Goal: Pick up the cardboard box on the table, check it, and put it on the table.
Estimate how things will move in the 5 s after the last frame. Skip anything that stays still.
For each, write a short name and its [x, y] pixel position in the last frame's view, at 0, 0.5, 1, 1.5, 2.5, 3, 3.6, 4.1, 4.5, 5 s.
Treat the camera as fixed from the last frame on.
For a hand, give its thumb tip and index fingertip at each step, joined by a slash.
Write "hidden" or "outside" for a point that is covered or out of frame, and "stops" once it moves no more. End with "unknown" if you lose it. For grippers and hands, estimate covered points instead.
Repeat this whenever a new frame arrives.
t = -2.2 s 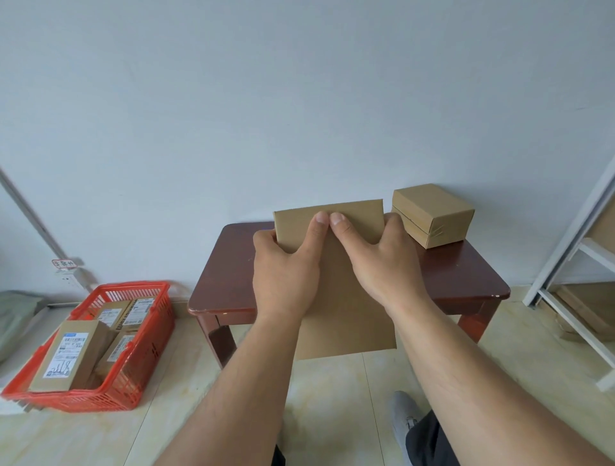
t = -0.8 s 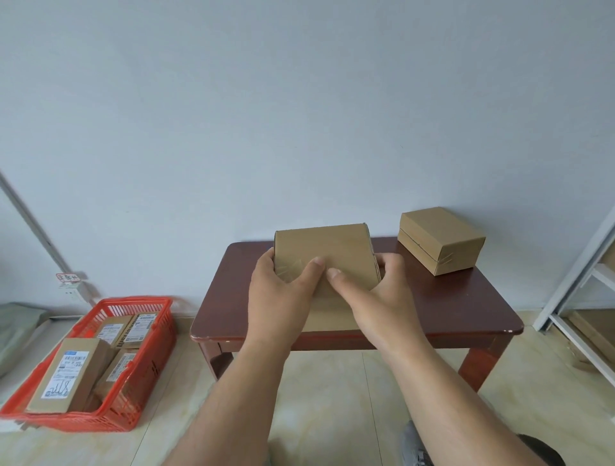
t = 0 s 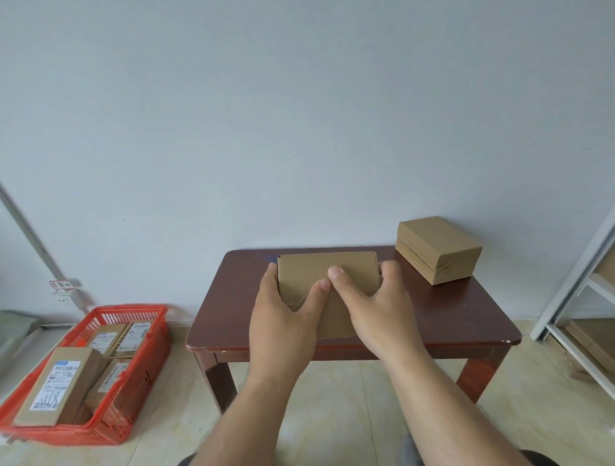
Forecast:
cardboard box with a white shipping label: [328, 294] [327, 306] [322, 298] [317, 292] [317, 313] [318, 324] [320, 336] [315, 321] [313, 306] [309, 312]
left hand: [326, 278]/[300, 262] [324, 286]/[293, 286] [320, 294]/[285, 287] [320, 291]/[299, 282] [314, 300]/[292, 297] [316, 288]/[286, 281] [316, 286]/[293, 276] [304, 290]/[280, 281] [307, 294]/[272, 283] [301, 292]/[267, 288]
right hand: [335, 268]/[360, 275] [335, 268]/[360, 269] [324, 296]/[355, 279] [316, 300]/[346, 275] [322, 301]/[348, 295] [322, 291]/[347, 274] [320, 290]/[347, 286] [323, 295]/[345, 283] [322, 307]/[350, 293] [315, 306]/[342, 281]

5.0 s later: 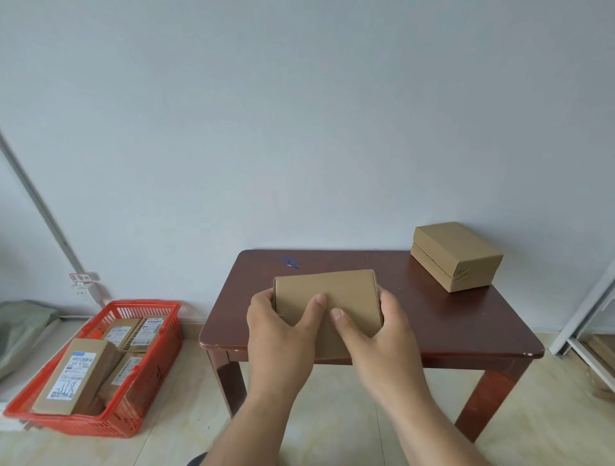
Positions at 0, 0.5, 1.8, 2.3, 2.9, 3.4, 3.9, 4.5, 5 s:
cardboard box with a white shipping label: [328, 313] [329, 324] [327, 318] [326, 308] [326, 307] [329, 312] [342, 329] [351, 365] [345, 362]
left hand: [320, 293]/[286, 287] [325, 297]/[286, 294] [326, 329]/[292, 309] [330, 321]/[297, 300] [330, 322]/[289, 307] [328, 319]/[292, 299] [338, 327]/[299, 321] [358, 357]/[312, 329] [349, 346]/[299, 327]
right hand: [334, 308]/[361, 284] [335, 310]/[366, 315] [332, 323]/[361, 299] [331, 321]/[358, 306] [335, 312]/[367, 312] [336, 310]/[350, 307] [349, 323]/[374, 324] [366, 340]/[390, 346] [358, 330]/[385, 345]

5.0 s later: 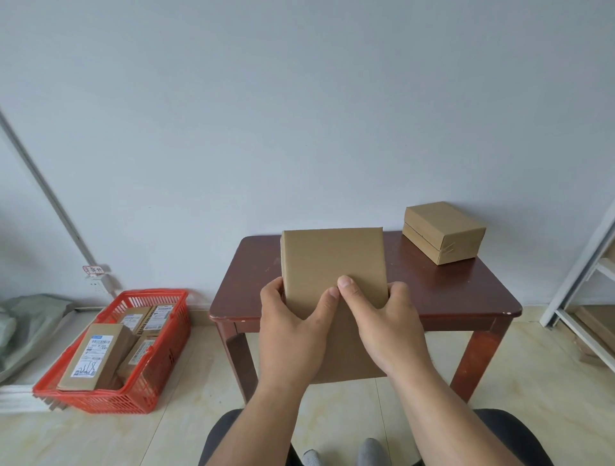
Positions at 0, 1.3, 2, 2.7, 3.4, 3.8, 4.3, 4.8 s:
cardboard box with a white shipping label: [335, 304] [331, 320] [336, 323] [338, 319] [335, 292] [336, 292] [337, 295] [339, 305]
left hand: [337, 287]/[296, 278] [324, 278]/[290, 280] [331, 275]/[297, 262] [340, 278]/[295, 254] [329, 279]/[290, 263] [336, 289]/[313, 272] [332, 282]/[300, 266] [333, 285]/[302, 282]
right hand: [345, 276]/[369, 292] [340, 286]/[356, 294] [344, 279]/[367, 268] [349, 266]/[362, 278] [339, 286]/[364, 282] [342, 283]/[373, 286] [341, 284]/[364, 281] [344, 281]/[374, 293]

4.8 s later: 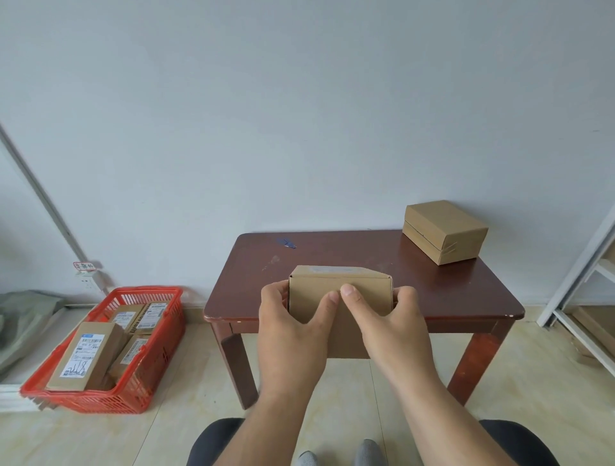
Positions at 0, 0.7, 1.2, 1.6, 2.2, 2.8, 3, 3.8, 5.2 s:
cardboard box with a white shipping label: [340, 310] [322, 311] [321, 291] [330, 269] [341, 263] [350, 248] [345, 247] [344, 259] [341, 276]
left hand: [335, 289]/[302, 286] [332, 294]/[299, 283] [364, 316]/[358, 292] [335, 284]/[316, 266] [335, 304]/[339, 273] [343, 272]/[342, 255] [342, 262]/[338, 251] [341, 271]/[319, 253] [334, 255]/[313, 247]
right hand: [346, 284]/[377, 297] [353, 293]/[362, 294] [358, 287]/[334, 320] [364, 271]/[346, 272] [350, 302]/[367, 255] [354, 282]/[373, 255] [351, 278]/[368, 254] [352, 265]/[367, 258] [349, 263]/[358, 254]

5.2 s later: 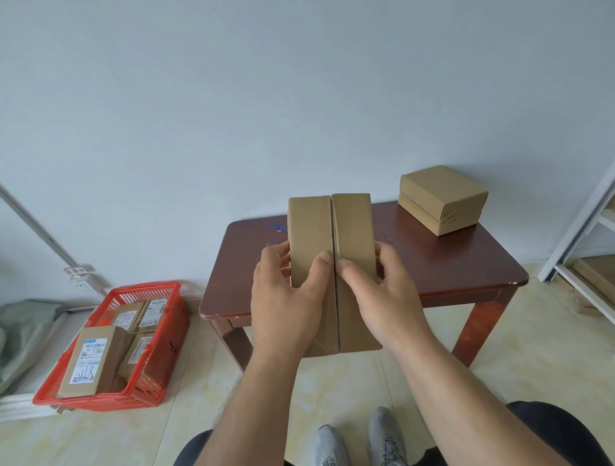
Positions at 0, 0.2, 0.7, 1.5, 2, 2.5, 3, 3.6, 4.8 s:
cardboard box with a white shipping label: [333, 274] [335, 280] [335, 288] [343, 301] [336, 299] [332, 291] [333, 263] [333, 261] [330, 282]
left hand: [323, 252]/[300, 244] [328, 260]/[304, 256] [326, 257]/[309, 252] [335, 267]/[307, 261] [327, 256]/[307, 252] [323, 262]/[306, 259] [327, 272]/[306, 256] [332, 273]/[301, 259] [323, 263]/[290, 250]
right hand: [340, 259]/[350, 246] [343, 262]/[355, 253] [340, 262]/[359, 256] [345, 246]/[358, 247] [341, 248]/[358, 253] [341, 260]/[358, 265] [340, 275]/[352, 245] [342, 265]/[361, 254] [337, 274]/[355, 262]

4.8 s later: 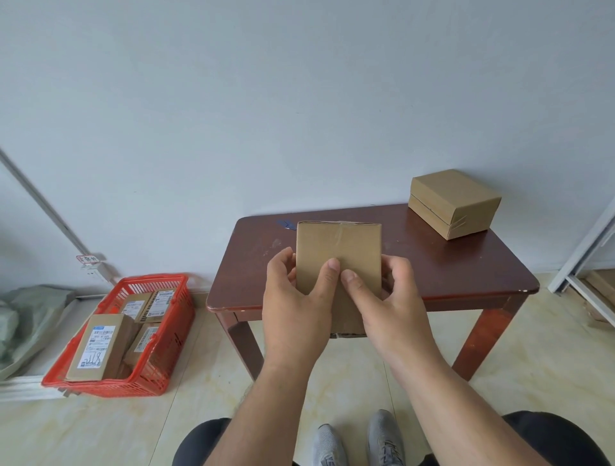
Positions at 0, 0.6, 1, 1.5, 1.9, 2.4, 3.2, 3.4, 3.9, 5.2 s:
cardboard box with a white shipping label: [339, 278] [339, 287] [335, 281] [336, 278] [339, 265] [340, 261] [331, 251] [332, 254] [333, 264] [341, 284]
left hand: [333, 259]/[300, 245] [337, 262]/[310, 259] [329, 255]/[318, 251] [328, 250]/[309, 245] [339, 275]/[315, 260] [336, 267]/[312, 263] [330, 263]/[304, 263] [333, 268]/[305, 263] [328, 264]/[306, 245] [337, 269]/[312, 250]
right hand: [346, 270]/[365, 259] [350, 263]/[362, 250] [347, 263]/[362, 256] [350, 259]/[365, 263] [354, 274]/[363, 252] [347, 270]/[366, 256] [343, 275]/[360, 246] [344, 274]/[360, 256] [341, 272]/[354, 248] [349, 251]/[361, 246]

